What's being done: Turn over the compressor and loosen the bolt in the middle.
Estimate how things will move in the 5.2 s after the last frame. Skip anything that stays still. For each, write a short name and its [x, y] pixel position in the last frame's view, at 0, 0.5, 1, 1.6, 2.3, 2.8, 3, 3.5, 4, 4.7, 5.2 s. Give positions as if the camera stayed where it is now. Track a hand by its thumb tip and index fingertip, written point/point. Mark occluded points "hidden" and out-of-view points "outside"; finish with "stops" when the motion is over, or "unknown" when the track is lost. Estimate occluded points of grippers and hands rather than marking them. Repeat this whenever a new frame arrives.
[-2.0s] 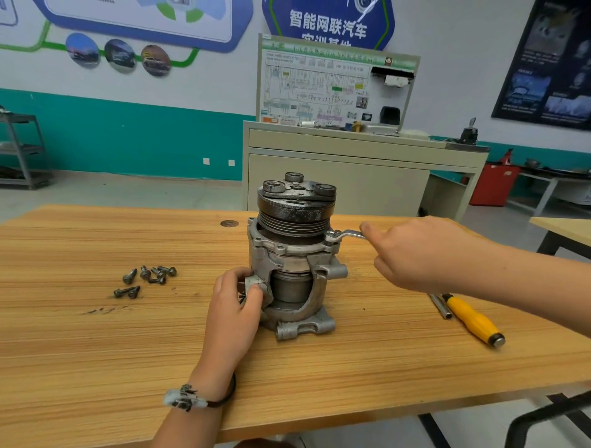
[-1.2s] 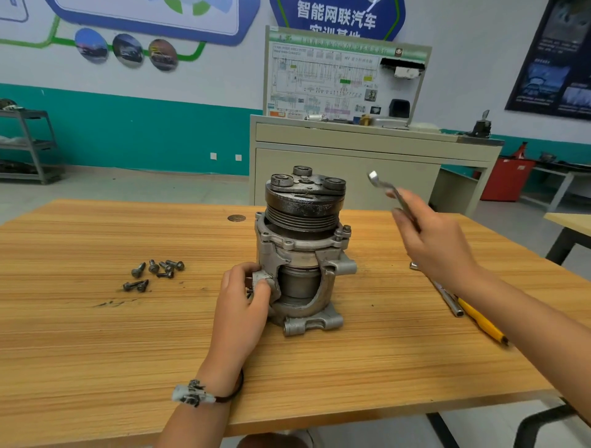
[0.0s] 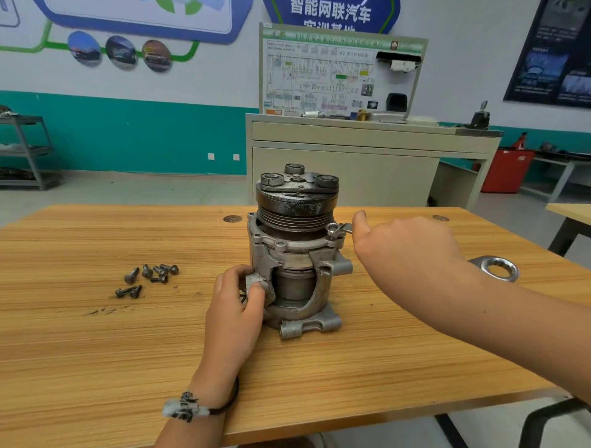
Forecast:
silver offset ring wrench: [349, 228] [352, 229] [354, 225] [357, 226] [361, 226] [345, 208] [390, 174] [383, 236] [356, 230] [366, 216] [391, 196]
right hand: [391, 233]/[353, 189] [391, 240]/[355, 192] [388, 225]/[363, 204] [369, 235]/[366, 228] [392, 235]/[350, 198] [356, 201]/[342, 194] [384, 189]/[381, 178] [390, 236]/[359, 207] [403, 244]/[356, 202] [398, 213]/[379, 207] [389, 225]/[382, 192]

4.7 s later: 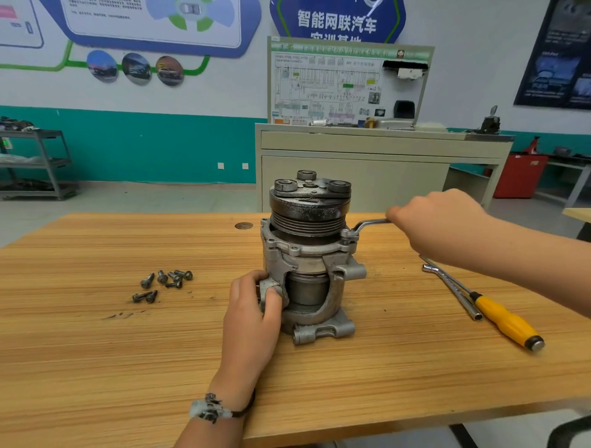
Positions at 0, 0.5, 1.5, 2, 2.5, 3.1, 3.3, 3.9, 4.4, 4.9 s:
silver offset ring wrench: [379, 221] [403, 201] [373, 235] [377, 222] [424, 189] [377, 237] [377, 236] [363, 214] [396, 234] [378, 234]
left hand: [270, 285]/[267, 267] [270, 285]/[266, 267] [259, 285]/[269, 281] stops
right hand: [411, 218]/[391, 212] [402, 230]/[394, 197] [411, 247]/[374, 209] [409, 218]/[363, 195] [426, 213]/[420, 186] [419, 256]/[386, 212] [418, 252]/[381, 209] [382, 209]/[364, 198] [412, 241]/[379, 209] [394, 252]/[369, 206]

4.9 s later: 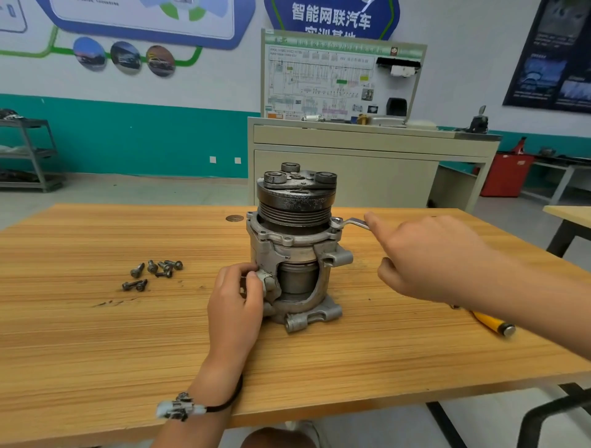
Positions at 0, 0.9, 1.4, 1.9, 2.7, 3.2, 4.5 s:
silver offset ring wrench: [362, 224] [387, 216] [374, 217] [365, 222] [389, 195] [355, 225] [386, 185]
right hand: [376, 241]/[353, 196] [392, 224]/[374, 204] [392, 226]/[371, 210] [382, 231]/[363, 204] [394, 211]/[379, 187] [392, 244]/[364, 207] [393, 206]/[393, 198]

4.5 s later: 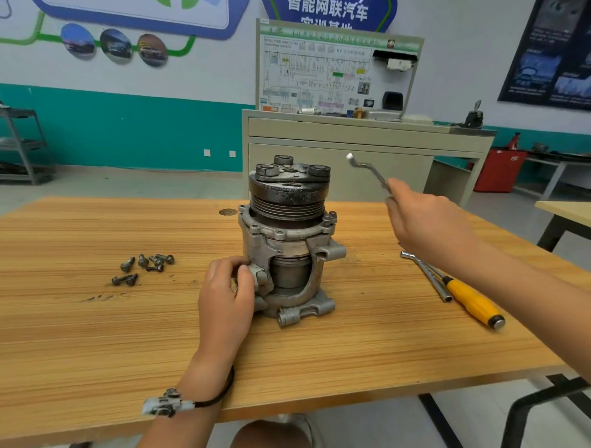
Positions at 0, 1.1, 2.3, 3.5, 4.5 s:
silver offset ring wrench: [380, 178] [362, 204] [350, 218] [369, 216] [358, 209]
right hand: [387, 200]/[387, 192] [397, 206]/[368, 188] [388, 238]/[353, 192] [387, 228]/[361, 201] [387, 213]/[368, 195]

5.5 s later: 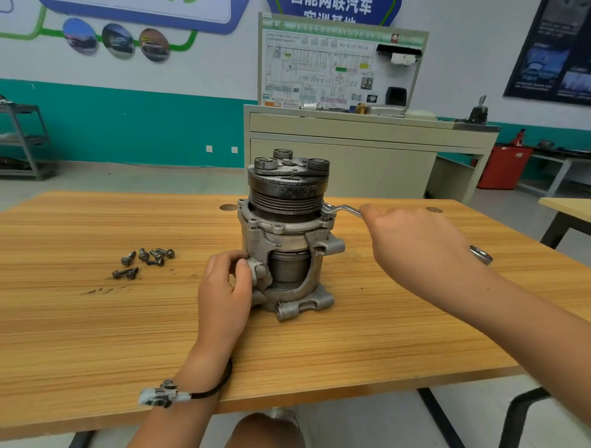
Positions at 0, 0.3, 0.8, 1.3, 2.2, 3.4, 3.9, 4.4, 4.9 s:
silver offset ring wrench: [355, 212] [344, 210] [344, 195] [383, 193] [352, 198] [352, 240] [361, 246] [360, 244] [360, 253]
short dark bolt: [328, 209] [328, 209] [328, 209] [328, 209] [328, 209] [342, 164] [131, 271] [142, 278] [141, 274]
left hand: [240, 260]/[249, 254] [240, 260]/[250, 254] [241, 260]/[250, 254] [242, 259]/[250, 254] [242, 259]/[251, 253] [337, 159]/[344, 146] [128, 279]/[121, 273] [139, 271]/[132, 260] [273, 261]/[266, 222]
right hand: [388, 222]/[367, 208] [383, 224]/[364, 214] [376, 191]/[358, 190] [382, 201]/[372, 192] [375, 194]/[358, 184] [341, 237]/[325, 235] [337, 238]/[341, 244] [336, 236]/[340, 245] [332, 247]/[337, 259]

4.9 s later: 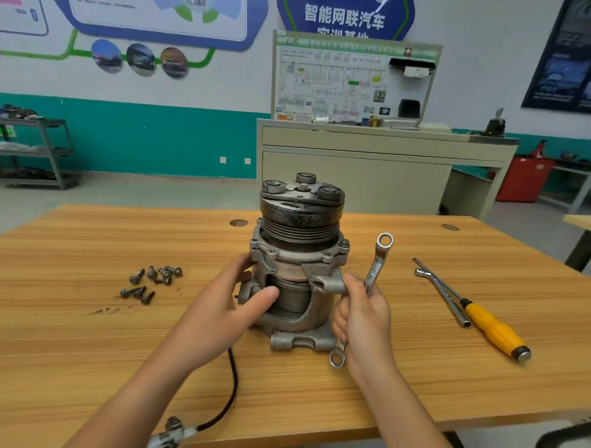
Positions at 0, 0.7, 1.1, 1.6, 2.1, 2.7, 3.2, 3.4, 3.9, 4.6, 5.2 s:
silver offset ring wrench: [370, 282] [382, 279] [372, 259] [365, 252] [360, 251] [372, 245] [396, 199] [399, 240] [359, 252] [362, 252] [348, 234]
left hand: [278, 293]/[272, 249] [261, 234]/[264, 225] [263, 240]/[255, 229] [253, 254]/[246, 230] [256, 266]/[245, 239] [258, 266]/[245, 239] [256, 268]/[245, 238] [259, 266]/[245, 239] [258, 267]/[244, 238] [258, 267]/[242, 238] [254, 258]/[244, 234]
right hand: [342, 274]/[346, 287] [374, 288]/[358, 269] [404, 273]/[368, 226] [407, 266]/[362, 221] [406, 268]/[362, 219] [407, 253]/[367, 223] [391, 218]/[381, 193] [404, 258]/[378, 219] [410, 268]/[354, 214] [416, 266]/[366, 228] [371, 229]/[352, 221]

